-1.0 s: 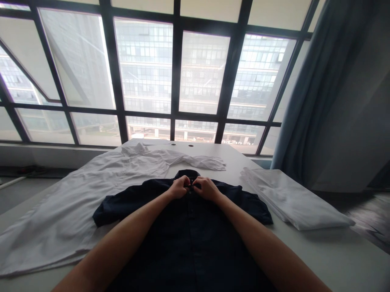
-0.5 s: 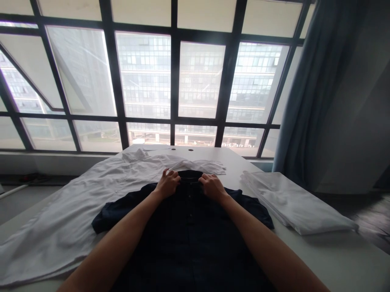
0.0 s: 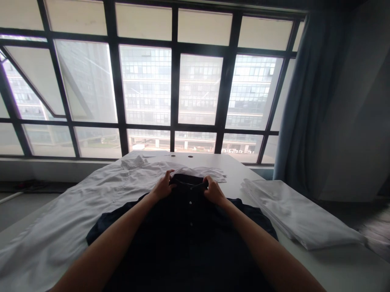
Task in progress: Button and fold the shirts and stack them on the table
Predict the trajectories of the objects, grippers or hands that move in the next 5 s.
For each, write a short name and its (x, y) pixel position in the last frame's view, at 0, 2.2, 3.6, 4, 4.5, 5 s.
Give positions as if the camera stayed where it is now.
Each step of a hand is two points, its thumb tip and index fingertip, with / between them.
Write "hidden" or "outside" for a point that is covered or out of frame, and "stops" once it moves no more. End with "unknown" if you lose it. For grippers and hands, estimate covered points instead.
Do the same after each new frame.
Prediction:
navy short-sleeved shirt: (189, 239) (189, 240) (184, 238) (186, 239) (185, 232) (186, 232)
left hand: (174, 185)/(174, 173) (138, 173)/(134, 174) (172, 204)/(170, 195) (170, 202)/(169, 193) (178, 189)/(177, 183) (173, 187)/(169, 181)
right hand: (203, 188)/(201, 181) (244, 197)/(244, 192) (200, 218)/(184, 204) (193, 215)/(188, 204) (199, 215)/(196, 203) (199, 215)/(196, 204)

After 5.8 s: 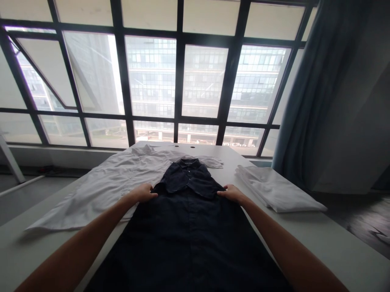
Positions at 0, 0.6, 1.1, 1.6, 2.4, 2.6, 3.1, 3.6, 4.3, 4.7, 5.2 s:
navy short-sleeved shirt: (188, 219) (192, 222) (200, 220) (200, 221) (193, 222) (194, 222) (190, 221) (190, 223) (195, 224) (192, 216) (192, 212)
left hand: (157, 196)/(154, 193) (159, 209)/(152, 213) (194, 219)/(186, 226) (195, 228)/(183, 233) (195, 256)/(199, 252) (199, 276)/(201, 270) (209, 281)/(201, 283) (184, 220)/(186, 202) (190, 234)/(193, 217) (170, 180)/(175, 181) (172, 178)/(172, 178)
right hand: (218, 193)/(222, 191) (229, 202)/(232, 203) (230, 202)/(234, 205) (219, 194)/(216, 181) (201, 215)/(193, 200) (202, 214)/(190, 200) (195, 225)/(192, 221) (196, 209)/(195, 202) (193, 216)/(193, 213) (180, 194)/(183, 194) (187, 194)/(189, 200)

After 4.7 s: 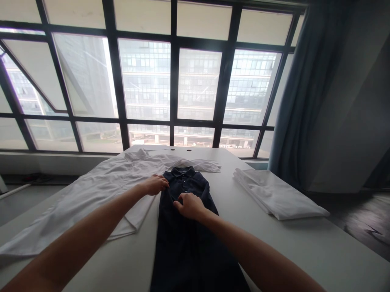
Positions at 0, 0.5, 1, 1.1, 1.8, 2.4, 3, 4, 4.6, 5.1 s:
navy short-sleeved shirt: (188, 227) (188, 223) (189, 224) (189, 224) (191, 217) (190, 227) (188, 223) (186, 217) (184, 204) (187, 216)
left hand: (164, 188)/(170, 189) (166, 184)/(167, 185) (174, 191)/(174, 191) (174, 192)/(174, 193) (174, 189)/(170, 182) (190, 183)/(187, 185) (199, 201)/(193, 207) (169, 174)/(166, 177) (167, 153)/(165, 153) (172, 189)/(174, 185)
right hand: (175, 203)/(178, 202) (182, 203)/(185, 210) (180, 198)/(181, 206) (180, 198)/(181, 208) (158, 252)/(157, 219) (188, 204)/(185, 205) (202, 187)/(199, 186) (197, 176)/(200, 175) (200, 157)/(201, 156) (202, 186)/(201, 183)

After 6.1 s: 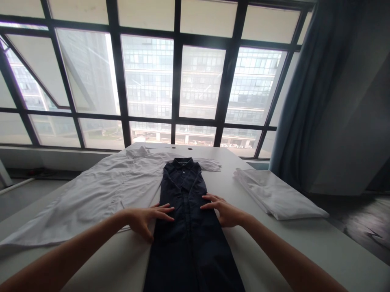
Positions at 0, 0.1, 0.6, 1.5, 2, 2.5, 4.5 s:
navy short-sleeved shirt: (188, 217) (186, 219) (187, 222) (188, 207) (187, 207) (186, 205) (187, 210)
left hand: (151, 247)/(174, 220) (151, 251)/(172, 227) (165, 228)/(174, 230) (175, 181)/(168, 186) (173, 182)/(173, 178) (189, 228)/(188, 209) (173, 226)/(169, 203)
right hand: (209, 225)/(199, 209) (208, 232)/(197, 217) (206, 226)/(201, 226) (200, 183)/(204, 188) (201, 184)/(201, 176) (190, 216)/(194, 202) (199, 208)/(209, 207)

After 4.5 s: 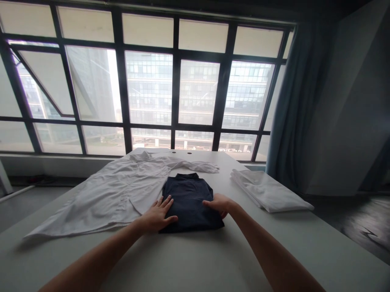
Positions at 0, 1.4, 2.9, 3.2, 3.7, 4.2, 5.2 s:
navy short-sleeved shirt: (190, 203) (214, 201) (269, 190) (272, 193) stops
white button-up shirt: (111, 191) (111, 191) (111, 191) (111, 191) (110, 192) (130, 194) (144, 204)
left hand: (179, 217)/(174, 200) (180, 212)/(178, 204) (181, 214)/(179, 205) (177, 207)/(177, 204) (158, 192)/(148, 189) (183, 199)/(179, 202) unknown
right hand: (200, 203)/(209, 203) (230, 182)/(228, 177) (238, 186)/(239, 180) (218, 191)/(217, 189) (216, 192)/(213, 189) (216, 192)/(214, 190) (213, 180)/(211, 177)

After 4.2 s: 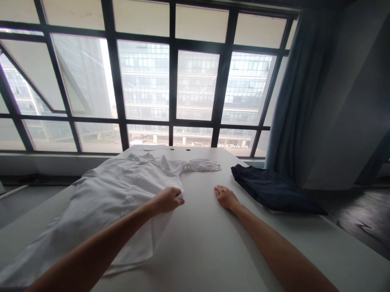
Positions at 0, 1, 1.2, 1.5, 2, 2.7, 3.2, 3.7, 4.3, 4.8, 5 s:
white button-up shirt: (122, 199) (140, 205) (138, 202) (149, 191) (177, 201) (184, 208) stops
right hand: (216, 191)/(214, 189) (213, 179)/(211, 175) (220, 166)/(219, 166) (248, 139)/(252, 134) (224, 174)/(224, 171) (212, 190)/(220, 182) (181, 187)/(186, 188) (181, 188)/(184, 189) (183, 182)/(182, 184) stops

